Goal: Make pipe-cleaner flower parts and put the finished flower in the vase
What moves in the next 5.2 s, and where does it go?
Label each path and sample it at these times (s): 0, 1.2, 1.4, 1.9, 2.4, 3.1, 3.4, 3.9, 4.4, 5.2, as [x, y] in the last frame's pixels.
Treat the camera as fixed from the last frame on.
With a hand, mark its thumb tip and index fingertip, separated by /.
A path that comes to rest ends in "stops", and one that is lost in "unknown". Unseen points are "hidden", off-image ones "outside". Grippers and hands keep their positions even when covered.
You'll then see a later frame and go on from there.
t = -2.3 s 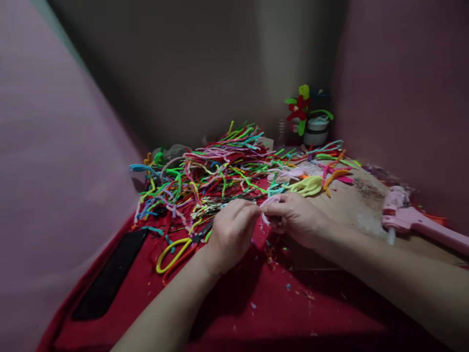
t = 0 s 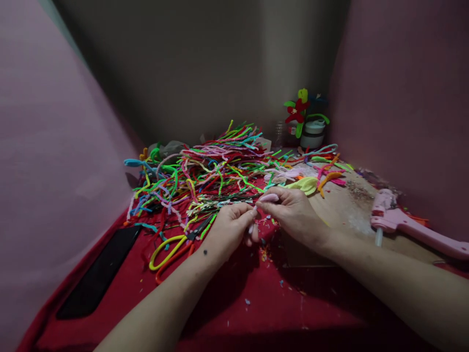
light pink pipe-cleaner petal: [268, 198] [247, 179] [268, 168] [283, 173] [289, 157] [290, 159] [293, 165] [290, 171] [293, 169] [290, 170]
left hand: [261, 211]/[261, 224] [250, 193]/[245, 199] [262, 177]/[256, 185] [278, 169]/[277, 171] [285, 154]/[277, 162] [285, 157]/[281, 161] [289, 164]/[289, 159] [282, 172]/[281, 175] [286, 163]/[285, 166] [270, 190]/[267, 194]
right hand: [259, 201]/[261, 211] [250, 225]/[251, 240] [250, 272]/[251, 281] [271, 230]/[271, 235] [269, 234]/[270, 237] [266, 234]/[267, 235] [267, 234]/[268, 235] [266, 232]/[268, 234] [266, 231]/[267, 234] [271, 247]/[269, 248]

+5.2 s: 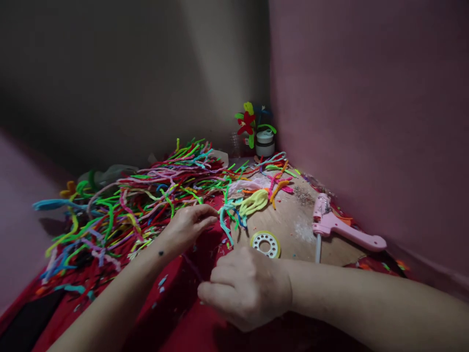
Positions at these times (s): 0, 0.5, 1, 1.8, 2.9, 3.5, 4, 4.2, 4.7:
left hand: [220, 217]/[221, 219] [198, 238]/[202, 238] [181, 238]/[186, 238] [180, 241]/[185, 240] [183, 256]/[191, 257] [187, 263]/[198, 261] [198, 283]/[208, 246] [181, 260]/[195, 240] [185, 199]/[188, 193]
right hand: [210, 298]/[212, 296] [196, 343]/[199, 330] unknown

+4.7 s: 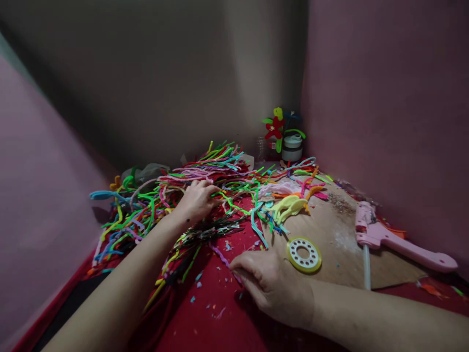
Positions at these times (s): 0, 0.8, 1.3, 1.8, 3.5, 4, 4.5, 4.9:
bunch of multicolored pipe cleaners: [210, 168] [210, 168] [210, 168] [210, 168] [210, 168] [210, 168] [213, 170] [201, 181]
left hand: [218, 198]/[219, 192] [210, 190]/[209, 182] [205, 218]/[215, 208] [200, 220]/[213, 216] [186, 182]/[187, 181] [183, 180]/[185, 177] [193, 184]/[187, 172] [191, 198]/[194, 196]
right hand: [239, 273]/[231, 276] [241, 286]/[228, 287] [240, 287]/[228, 288] [239, 288]/[228, 289] [235, 270]/[233, 280] unknown

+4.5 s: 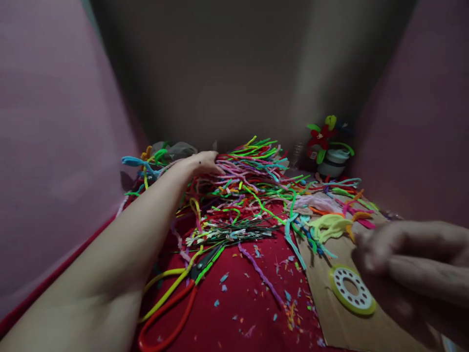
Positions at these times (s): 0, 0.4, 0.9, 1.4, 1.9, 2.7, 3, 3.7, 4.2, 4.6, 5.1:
bunch of multicolored pipe cleaners: [245, 163] [237, 172] [226, 177] [245, 184] [248, 201] [245, 206] [240, 210] [240, 213] [239, 211] [241, 211] [243, 208]
left hand: [224, 173]/[219, 159] [223, 187]/[224, 186] [222, 210]/[229, 201] [236, 191]/[233, 165] [235, 204]/[236, 190] [232, 211]/[236, 196] [233, 212]/[234, 199] [228, 217]/[235, 200] [231, 214]/[236, 196] stops
right hand: [367, 251]/[354, 260] [252, 172]/[243, 161] [248, 177]/[239, 171] [251, 204]/[232, 195] [256, 194]/[249, 201] [231, 179]/[226, 180] [212, 181]/[210, 179] [207, 188]/[207, 184] [214, 177]/[215, 177] [213, 177]/[216, 174] [228, 169]/[224, 168]

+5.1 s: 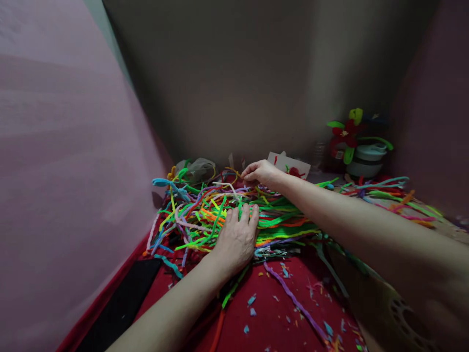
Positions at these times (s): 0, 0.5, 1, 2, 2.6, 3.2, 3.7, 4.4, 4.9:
long cream pipe cleaner: hidden hidden hidden hidden [232, 197] [198, 189] [170, 140] [336, 205] [336, 204]
bunch of multicolored pipe cleaners: [265, 219] [270, 220] [262, 226] [248, 229] [246, 232] [241, 222] [269, 190] [278, 193] [278, 193]
left hand: [254, 226]/[257, 207] [258, 224]/[259, 206] [249, 204]/[246, 212] [224, 207]/[226, 212] [224, 200]/[229, 200] [176, 181]/[174, 183] [226, 190]/[225, 196] [316, 216]/[301, 225] [312, 215]/[302, 224]

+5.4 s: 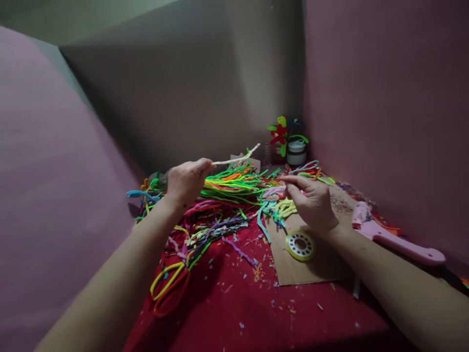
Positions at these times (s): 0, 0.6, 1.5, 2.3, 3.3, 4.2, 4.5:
long cream pipe cleaner: [233, 161] [226, 174] [231, 169] [231, 169] [202, 162] hidden hidden
bunch of multicolored pipe cleaners: [227, 184] [227, 184] [227, 184] [227, 184] [210, 183] [211, 181] [216, 180]
left hand: [214, 168]/[211, 170] [204, 204]/[211, 197] [251, 243]/[256, 238] [254, 249]/[261, 242] [201, 205]/[205, 201] [208, 211]/[215, 202] [212, 195]/[213, 190]
right hand: [289, 185]/[280, 181] [277, 200]/[269, 195] [269, 211]/[260, 206] [272, 211]/[263, 206] [226, 178]/[218, 173] [226, 170]/[218, 170] [227, 171]/[220, 170]

